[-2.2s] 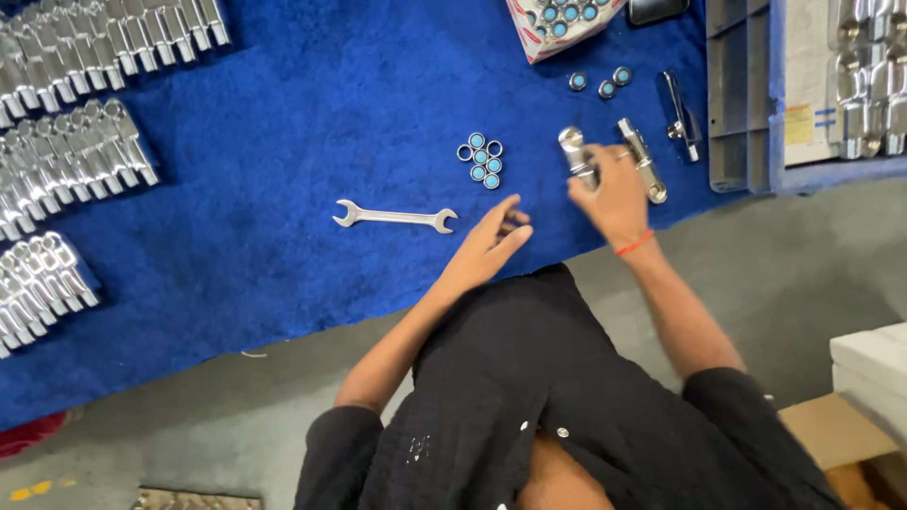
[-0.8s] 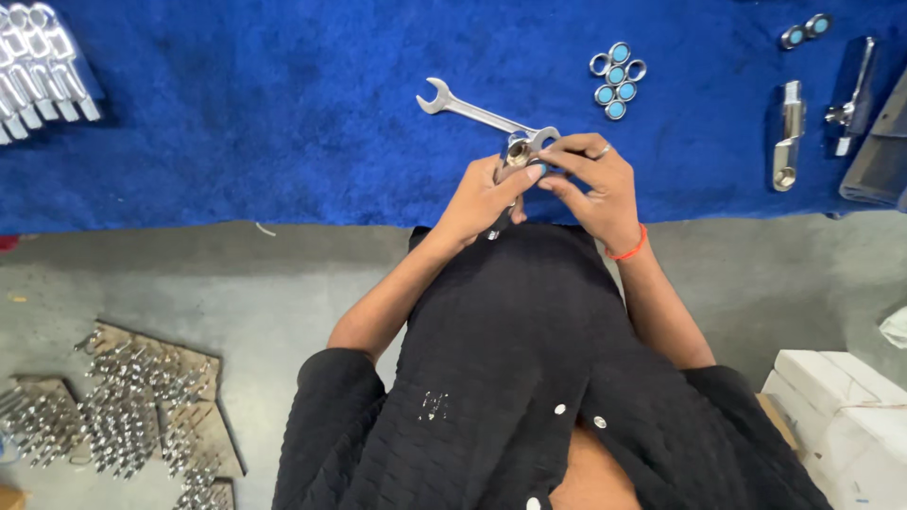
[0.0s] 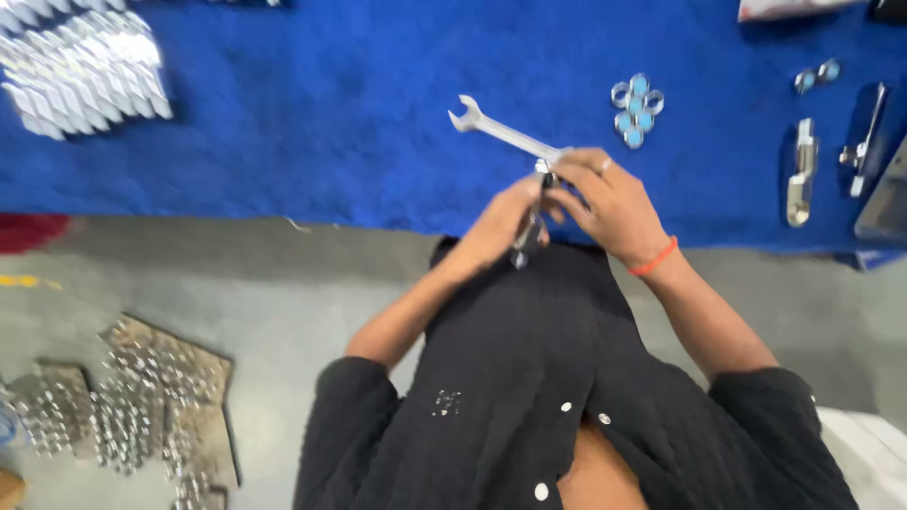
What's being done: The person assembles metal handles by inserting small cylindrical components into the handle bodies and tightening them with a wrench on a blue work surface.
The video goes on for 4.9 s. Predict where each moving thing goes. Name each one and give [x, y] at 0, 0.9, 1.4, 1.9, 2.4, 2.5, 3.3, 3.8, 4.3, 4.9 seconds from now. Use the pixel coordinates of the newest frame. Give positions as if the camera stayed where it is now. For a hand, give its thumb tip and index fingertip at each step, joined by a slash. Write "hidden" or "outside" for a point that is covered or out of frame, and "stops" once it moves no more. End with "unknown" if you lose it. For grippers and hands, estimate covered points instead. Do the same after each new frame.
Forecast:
silver open-ended wrench: [510, 136] [510, 136] [510, 136] [510, 136] [510, 136] [510, 136] [510, 136] [510, 136] [510, 136] [512, 155]
chrome faucet handle body: [533, 213] [531, 226] [535, 231] [539, 233] [564, 211] [569, 207] [580, 213] [545, 220] [533, 193] [527, 198]
small chrome cylinder with blue insert: [551, 177] [555, 184] [557, 188] [571, 196] [580, 198] [584, 193] [593, 190] [556, 179] [543, 175] [531, 181]
left hand: [532, 187]/[557, 198] [548, 182]/[565, 209] [538, 208]/[555, 213] [546, 210]/[564, 187] [563, 218]/[564, 167] [569, 214]/[575, 174] [581, 210]/[582, 168] [544, 193]/[564, 176] [533, 196]/[530, 160] [525, 223]/[509, 161]
right hand: [558, 195]/[559, 171] [564, 204]/[562, 187] [557, 212]/[565, 192] [564, 207]/[573, 188] [580, 172]/[569, 210] [588, 165]/[579, 206] [599, 182]/[595, 196] [573, 179]/[582, 163] [555, 169]/[558, 175] [550, 162]/[550, 173]

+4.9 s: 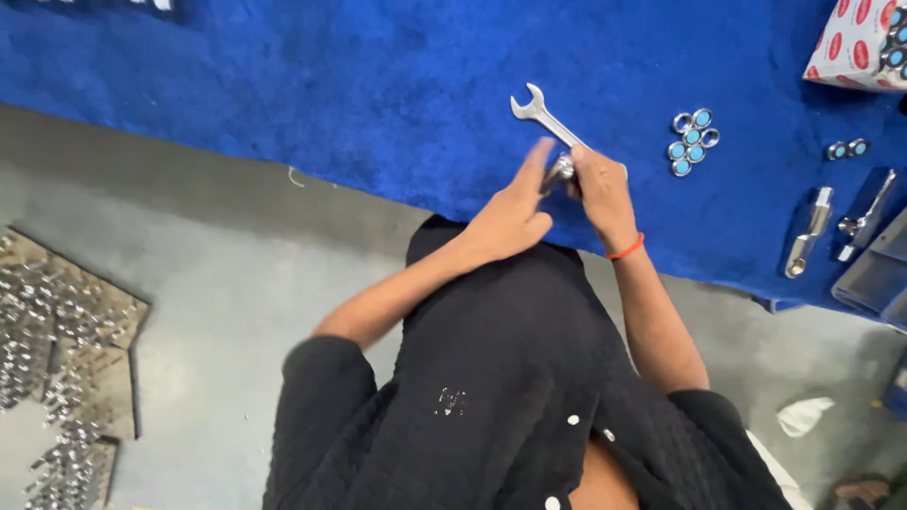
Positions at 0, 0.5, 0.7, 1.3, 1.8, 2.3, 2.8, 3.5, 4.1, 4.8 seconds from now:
silver open-ended wrench: [564, 135] [641, 181] [657, 207] [664, 204] [730, 212] [732, 225] [642, 214] [788, 226] [746, 227] [649, 208]
chrome faucet handle body: [550, 184] [533, 190] [566, 199] [576, 208] [577, 201] [579, 203] [589, 168] [611, 195] [594, 161] [577, 137]
small chrome cylinder with blue insert: [567, 167] [549, 180] [581, 193] [601, 189] [598, 192] [593, 200] [607, 156] [621, 197] hidden hidden
left hand: [542, 210]/[539, 141] [539, 191]/[554, 177] [563, 200]/[584, 187] [595, 211]/[605, 184] [593, 213]/[598, 187] [599, 223]/[605, 181] [610, 175]/[604, 146] [607, 229]/[598, 188] [599, 177]/[607, 161] [588, 140]/[589, 134]
right hand: [577, 150]/[572, 162] [611, 193]/[611, 187] [621, 220]/[628, 214] [613, 209]/[617, 210] [634, 211]/[640, 204] [627, 217]/[628, 214] [601, 187]/[577, 206] [647, 219]/[663, 210] [624, 197]/[616, 195] [591, 157]/[566, 168]

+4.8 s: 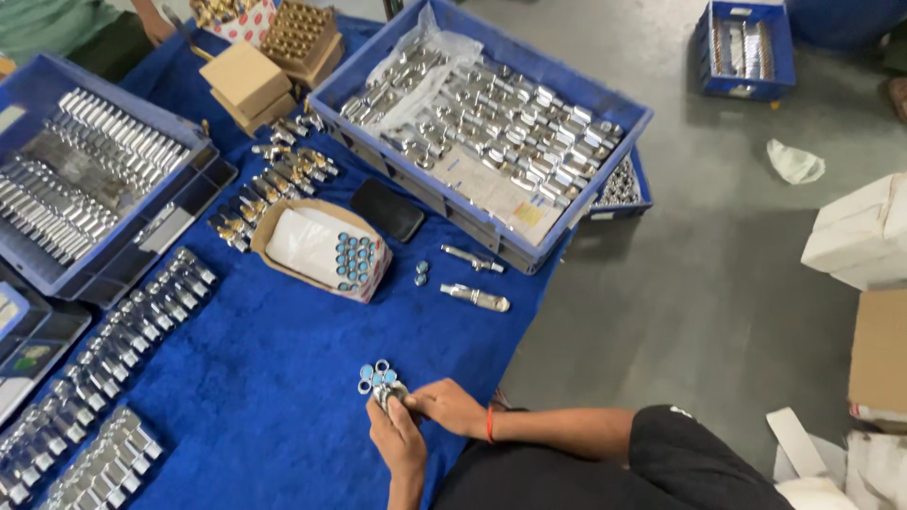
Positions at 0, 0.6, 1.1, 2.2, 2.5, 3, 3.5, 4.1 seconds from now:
silver open-ended wrench: [422, 402] [412, 378] [368, 395] [381, 414] [378, 470] [398, 445] [348, 455] [338, 443]
chrome faucet handle body: [387, 404] [394, 423] [400, 431] [410, 454] [360, 478] [284, 493] [210, 496] hidden
small chrome cylinder with blue insert: hidden [397, 406] [403, 420] [412, 440] [345, 465] [283, 472] hidden hidden
left hand: [391, 399]/[392, 392] [402, 424]/[387, 404] [405, 443]/[398, 420] [420, 454]/[408, 450] [363, 459]/[347, 456] [296, 500]/[269, 502] [222, 496]/[202, 505] [148, 449]/[110, 484]
right hand: [404, 401]/[411, 415] [442, 387]/[437, 384] [424, 405]/[429, 385] [423, 427]/[431, 415] [405, 431]/[428, 443] [410, 411]/[423, 419] [373, 425]/[364, 415] [378, 423]/[365, 415]

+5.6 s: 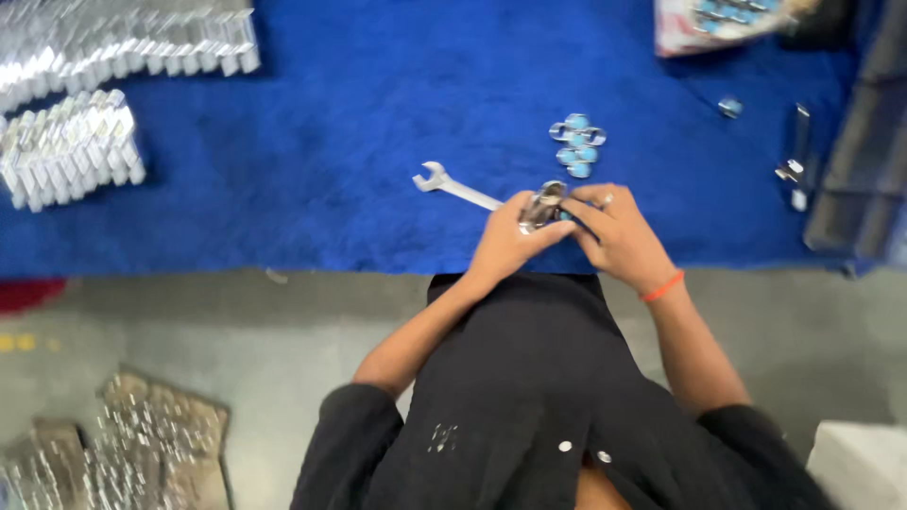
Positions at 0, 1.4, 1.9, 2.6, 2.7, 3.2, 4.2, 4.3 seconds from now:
chrome faucet handle body: [537, 211] [526, 236] [525, 205] [507, 217] [507, 212] [518, 235] [504, 230] [502, 231]
small chrome cylinder with blue insert: [564, 215] [540, 197] hidden hidden hidden [534, 192] [519, 181] [518, 180]
left hand: [563, 220]/[553, 208] [518, 221]/[532, 185] [527, 192]/[542, 165] [510, 190]/[531, 209] [510, 189]/[530, 202] [511, 219]/[528, 193] [493, 204]/[516, 215] [490, 203]/[515, 219]
right hand: [577, 223]/[569, 192] [538, 206]/[547, 189] [549, 172]/[554, 152] [539, 190]/[544, 166] [536, 179]/[544, 153] [535, 202]/[538, 179] [526, 199]/[517, 178] [526, 200]/[518, 173]

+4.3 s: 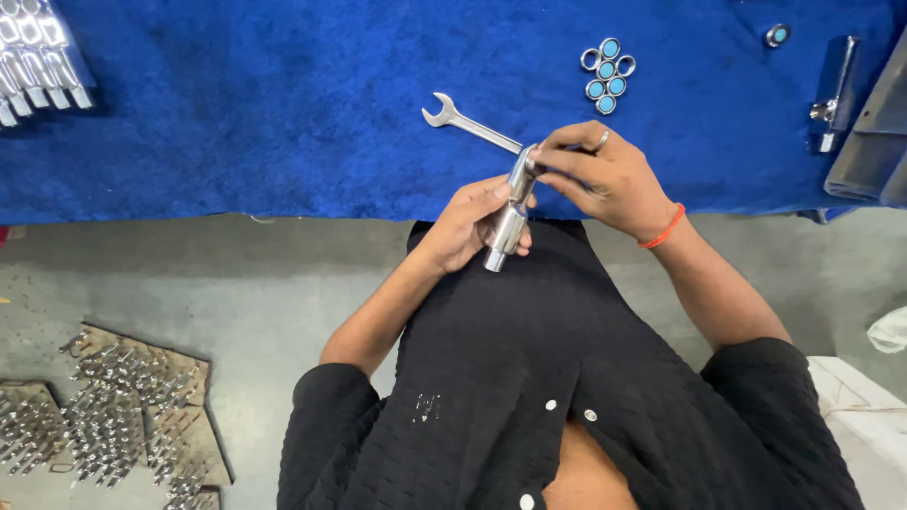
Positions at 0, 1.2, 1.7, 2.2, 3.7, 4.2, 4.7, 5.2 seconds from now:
chrome faucet handle body: [510, 210] [601, 129] [555, 133] [561, 127] [559, 156] [577, 151] [595, 103] [657, 46]
small chrome cylinder with blue insert: [537, 159] [755, 58] outside hidden hidden hidden hidden hidden
small chrome cylinder with blue insert: [777, 35] [777, 35] [777, 35] [777, 35] [601, 109] [618, 102] [691, 72] [716, 82]
left hand: [502, 183]/[529, 199] [617, 94]/[637, 107] [569, 109]/[577, 119] [578, 110]/[583, 111] [561, 137]/[580, 107] [583, 125]/[601, 97] [597, 71]/[633, 82] [660, 53]/[670, 8]
right hand: [543, 180]/[536, 149] [764, 66]/[771, 43] outside unknown

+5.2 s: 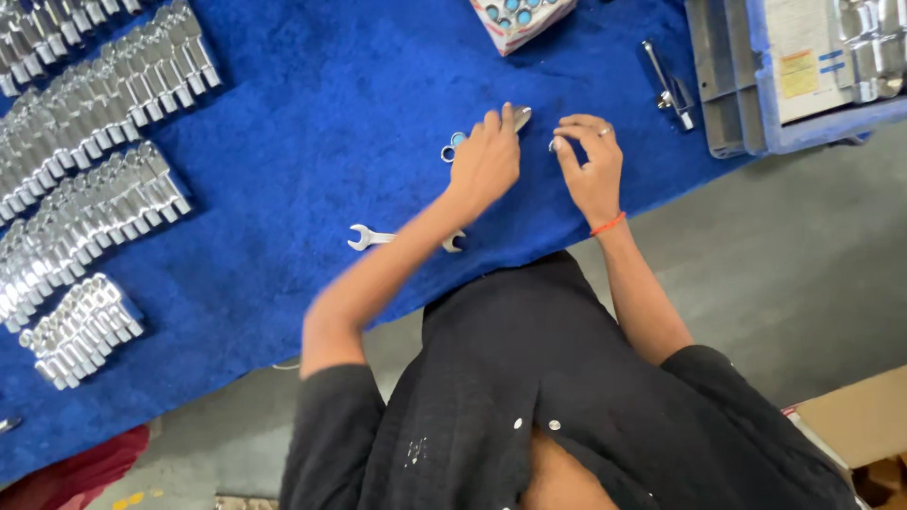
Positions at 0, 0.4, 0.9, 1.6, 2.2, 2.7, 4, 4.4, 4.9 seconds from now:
chrome faucet handle body: [507, 130] [491, 69] [465, 227] [454, 258] [455, 261] [430, 270] [440, 255] [411, 247] [455, 229]
small chrome cylinder with blue insert: [557, 144] [548, 148] [510, 196] [458, 223] [452, 222] hidden [424, 205] hidden hidden
left hand: [512, 135]/[503, 101] [489, 77]/[482, 68] [492, 216]/[476, 206] [440, 238]/[454, 207] [442, 243]/[449, 205] [412, 246]/[434, 240] [415, 236]/[420, 200] [417, 249]/[385, 220] [426, 211]/[446, 195]
right hand: [557, 139]/[558, 130] [562, 146]/[570, 125] [514, 206]/[516, 184] [465, 232]/[461, 211] [463, 225]/[451, 224] [441, 221]/[424, 215] [421, 216]/[435, 198] [419, 177]/[434, 200] [400, 204]/[423, 202]

